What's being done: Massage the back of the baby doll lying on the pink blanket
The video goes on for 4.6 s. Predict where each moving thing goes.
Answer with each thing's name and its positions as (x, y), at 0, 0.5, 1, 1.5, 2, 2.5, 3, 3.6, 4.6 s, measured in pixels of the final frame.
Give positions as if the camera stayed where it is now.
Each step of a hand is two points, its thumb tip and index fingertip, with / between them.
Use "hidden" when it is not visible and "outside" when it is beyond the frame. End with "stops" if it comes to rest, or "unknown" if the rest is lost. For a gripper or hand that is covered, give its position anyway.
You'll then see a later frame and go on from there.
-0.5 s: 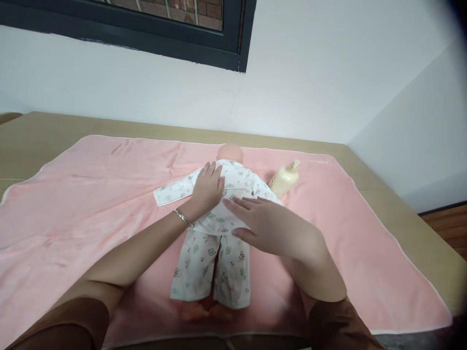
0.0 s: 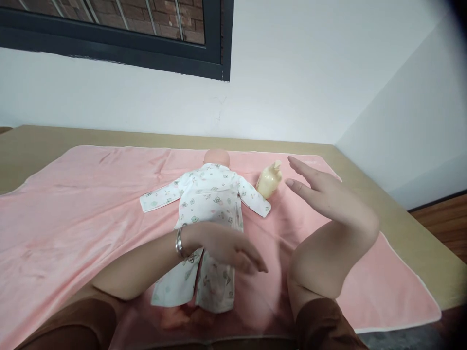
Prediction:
pale yellow pump bottle: (269, 181) (270, 176) (265, 181) (260, 180) stops
left hand: (257, 268)/(268, 272) (257, 168)/(272, 173) (237, 189)/(244, 190) (203, 184)/(221, 183) (131, 207)/(200, 182) (142, 217)/(213, 175) (152, 168)/(175, 143) (199, 172)/(206, 170) (198, 174)/(205, 172)
right hand: (289, 178)/(290, 158) (280, 172)/(269, 167) (275, 163)/(269, 169) (210, 194)/(206, 166) (157, 308)/(169, 222) (157, 277)/(157, 214) (149, 261)/(158, 202) (209, 185)/(205, 178) (209, 187)/(205, 178)

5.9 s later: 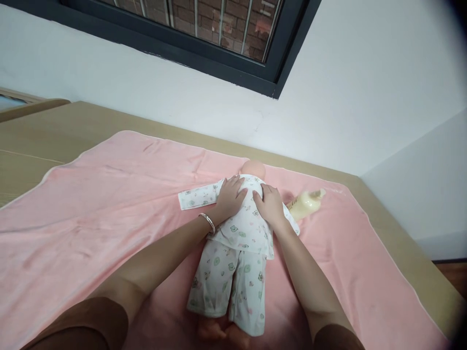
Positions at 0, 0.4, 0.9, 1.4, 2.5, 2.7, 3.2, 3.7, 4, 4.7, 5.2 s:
left hand: (244, 190)/(245, 180) (248, 191)/(250, 184) (249, 193)/(249, 180) (247, 192)/(247, 183) (247, 192)/(247, 180) (247, 192)/(248, 180) (247, 193)/(247, 180) (248, 195)/(252, 190) (248, 193)/(248, 181) (248, 193)/(251, 185) (246, 193)/(247, 184)

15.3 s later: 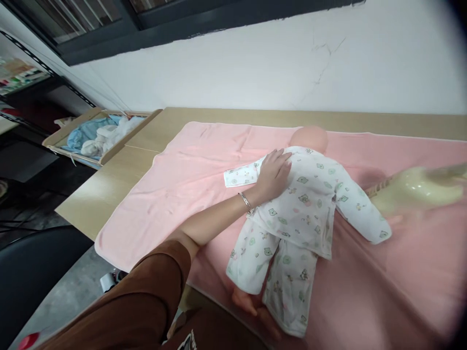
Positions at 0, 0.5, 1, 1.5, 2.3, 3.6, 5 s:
pale yellow pump bottle: (412, 191) (412, 191) (429, 176) (403, 188) (406, 193) (411, 189) (411, 189)
left hand: (291, 161)/(296, 155) (382, 153)/(424, 173) (407, 155)/outside (372, 216)/(425, 240) unknown

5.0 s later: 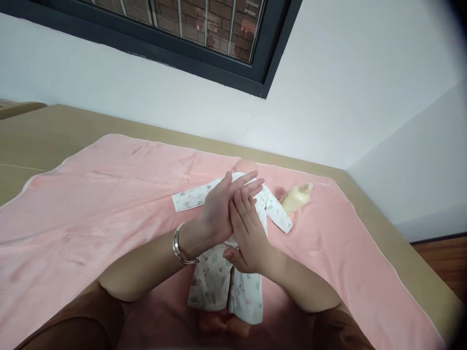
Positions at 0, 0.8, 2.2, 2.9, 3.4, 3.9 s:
left hand: (235, 174)/(260, 175) (232, 176)/(239, 177) (239, 187)/(239, 177) (241, 188)/(241, 182) (242, 189)/(242, 182) (242, 189)/(242, 188)
right hand: (225, 252)/(234, 203) (238, 196)/(245, 182) (247, 190)/(253, 186) (248, 191)/(252, 186) (247, 193)/(250, 186) (247, 194)/(248, 186)

